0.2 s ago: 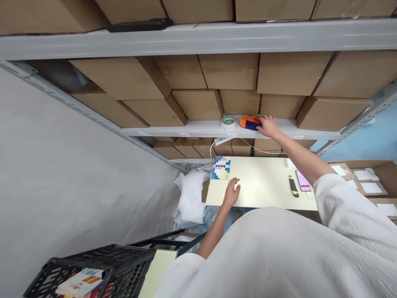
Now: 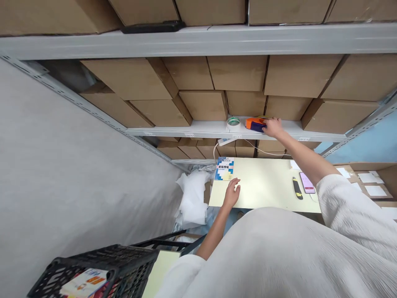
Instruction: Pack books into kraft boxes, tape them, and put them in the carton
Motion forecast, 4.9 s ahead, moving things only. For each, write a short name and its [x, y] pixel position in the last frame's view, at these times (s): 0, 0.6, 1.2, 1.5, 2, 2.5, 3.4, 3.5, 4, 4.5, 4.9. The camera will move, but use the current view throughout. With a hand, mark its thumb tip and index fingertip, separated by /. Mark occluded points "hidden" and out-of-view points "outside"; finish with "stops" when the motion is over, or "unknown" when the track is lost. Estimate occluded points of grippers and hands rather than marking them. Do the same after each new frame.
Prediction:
orange and blue tape dispenser: [257, 125] [266, 130] [282, 178] [284, 182] [285, 183] [285, 182] [285, 181] [285, 181] [285, 181] [285, 181] hidden
left hand: [239, 185]/[241, 181] [244, 185]/[246, 181] [257, 190]/[260, 187] [257, 192]/[260, 189] [255, 192]/[257, 190] [253, 190]/[256, 187] [227, 190]/[228, 185] [223, 196]/[223, 190] [200, 227]/[198, 220] [182, 233]/[182, 224] [179, 215]/[178, 209]
right hand: [262, 127]/[262, 124] [269, 140]/[269, 135] [282, 184]/[284, 183] [284, 188]/[285, 187] [283, 190]/[284, 187] [284, 186]/[286, 185] [258, 177]/[258, 177] [250, 177]/[249, 177] [218, 189]/[218, 189] [200, 196]/[200, 196] [191, 186]/[191, 188]

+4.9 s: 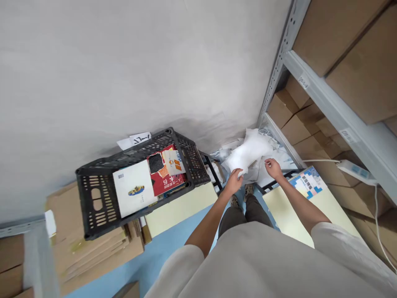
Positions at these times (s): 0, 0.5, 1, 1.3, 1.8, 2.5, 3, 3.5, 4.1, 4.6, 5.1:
white foam wrapping sheet: hidden [249, 149] [249, 149] [250, 148] [252, 148] [252, 151] [251, 148] [256, 152] [285, 199] [293, 211] [299, 214]
left hand: [241, 176]/[244, 170] [242, 160]/[243, 157] [243, 159]/[242, 157] [244, 159]/[245, 155] [248, 166]/[254, 159] [244, 166]/[247, 161] [246, 158]/[248, 155] [253, 155]/[256, 151] [275, 197]/[284, 194] [285, 218]/[293, 215] [285, 218]/[290, 214]
right hand: [266, 163]/[264, 163] [257, 155]/[255, 155] [254, 158]/[253, 158] [252, 157]/[251, 157] [254, 152]/[256, 152] [258, 154]/[259, 155] [252, 153]/[252, 152] [262, 154]/[261, 153] [301, 212]/[301, 212] [314, 221]/[314, 212] [309, 236]/[312, 230]

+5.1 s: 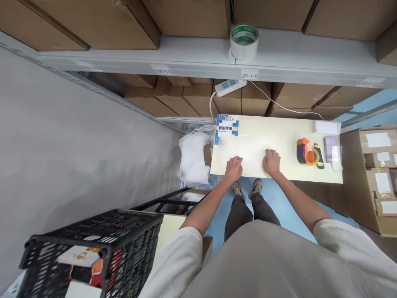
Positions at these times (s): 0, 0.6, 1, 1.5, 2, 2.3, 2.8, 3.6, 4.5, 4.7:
white foam wrapping sheet: [246, 152] [250, 155] [256, 156] [254, 156] [249, 158] [248, 158] [238, 158] [247, 157] [257, 158] [258, 159]
left hand: [241, 166]/[243, 159] [240, 166]/[242, 159] [245, 165]/[247, 156] [240, 165]/[237, 152] [228, 158]/[233, 155] [228, 159]/[231, 156] [217, 161]/[219, 158] [230, 162]/[228, 153] [247, 169]/[248, 158] [247, 169]/[247, 158]
right hand: [266, 157]/[266, 150] [271, 158]/[268, 153] [281, 165]/[280, 159] [266, 167]/[269, 159] [266, 164]/[268, 158] [264, 164]/[266, 157] [259, 159]/[258, 152] [270, 160]/[271, 159] [281, 170]/[281, 169] [277, 168]/[279, 164]

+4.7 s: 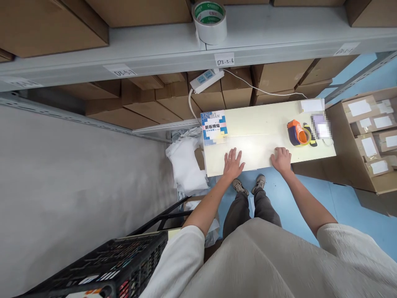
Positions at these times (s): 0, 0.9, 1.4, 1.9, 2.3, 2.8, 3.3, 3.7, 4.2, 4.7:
white foam wrapping sheet: [252, 150] [239, 152] [235, 155] [235, 157] [236, 158] [239, 156] [238, 154] [269, 153] [271, 151] [254, 151]
blue and white book: [215, 127] [215, 127] [213, 127] [211, 127] [209, 125] [228, 119] [257, 149] stops
left hand: [243, 162]/[240, 152] [230, 156]/[226, 146] [229, 153]/[225, 142] [229, 154]/[225, 142] [229, 154]/[224, 142] [229, 153]/[225, 143] [229, 153]/[224, 143] [248, 158]/[246, 148] [256, 167]/[255, 153] [252, 162]/[253, 150]
right hand: [273, 155]/[274, 150] [250, 143]/[249, 140] [227, 134]/[226, 129] [221, 130]/[223, 130] [222, 126]/[220, 127] [242, 123]/[242, 124] [264, 151]/[264, 152] [275, 153]/[273, 150] [280, 155]/[282, 153] [259, 157]/[259, 155]

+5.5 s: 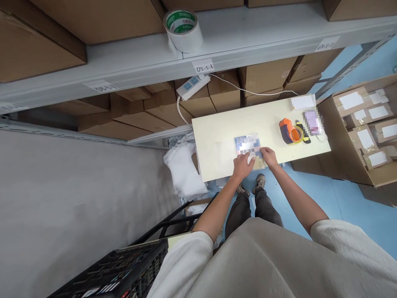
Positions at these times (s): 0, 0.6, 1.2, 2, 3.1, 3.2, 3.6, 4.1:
white foam wrapping sheet: [247, 152] [238, 152] [227, 157] [228, 157] [245, 137] [246, 136] [239, 136] [226, 144]
blue and white book: [249, 151] [238, 149] [226, 155] [228, 156] [245, 136] [246, 135] [240, 135] [225, 142]
left hand: [253, 158]/[251, 154] [238, 161]/[237, 159] [219, 165]/[218, 166] [223, 167]/[217, 160] [245, 146]/[241, 140] [244, 147]/[241, 141] [241, 137]/[242, 134] [212, 145]/[215, 142]
right hand: [260, 148]/[259, 150] [249, 153]/[249, 152] [235, 159]/[235, 155] [233, 163]/[235, 153] [254, 140]/[256, 131] [254, 140]/[256, 129] [241, 141]/[243, 128] [233, 145]/[233, 143]

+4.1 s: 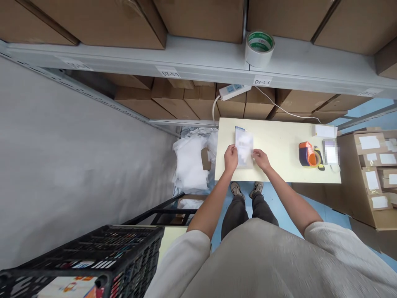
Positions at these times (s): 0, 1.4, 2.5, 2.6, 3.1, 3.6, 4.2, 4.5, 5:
black and yellow utility knife: [319, 159] [319, 158] [317, 156] [323, 154] [314, 158] [286, 157] [242, 153] [239, 146] [236, 154]
left hand: [235, 148]/[237, 146] [265, 163]/[266, 155] [290, 169]/[290, 162] [290, 169]/[291, 163] [283, 172]/[283, 166] [251, 172]/[252, 166] [222, 166]/[227, 160] [221, 167]/[224, 159] [221, 167]/[223, 158]
right hand: [252, 153]/[252, 151] [317, 170]/[314, 167] [322, 163]/[323, 158] [326, 161]/[328, 156] [321, 163]/[315, 159] [290, 160]/[291, 166] [244, 157]/[244, 158] [237, 148]/[240, 149] [236, 156]/[239, 156]

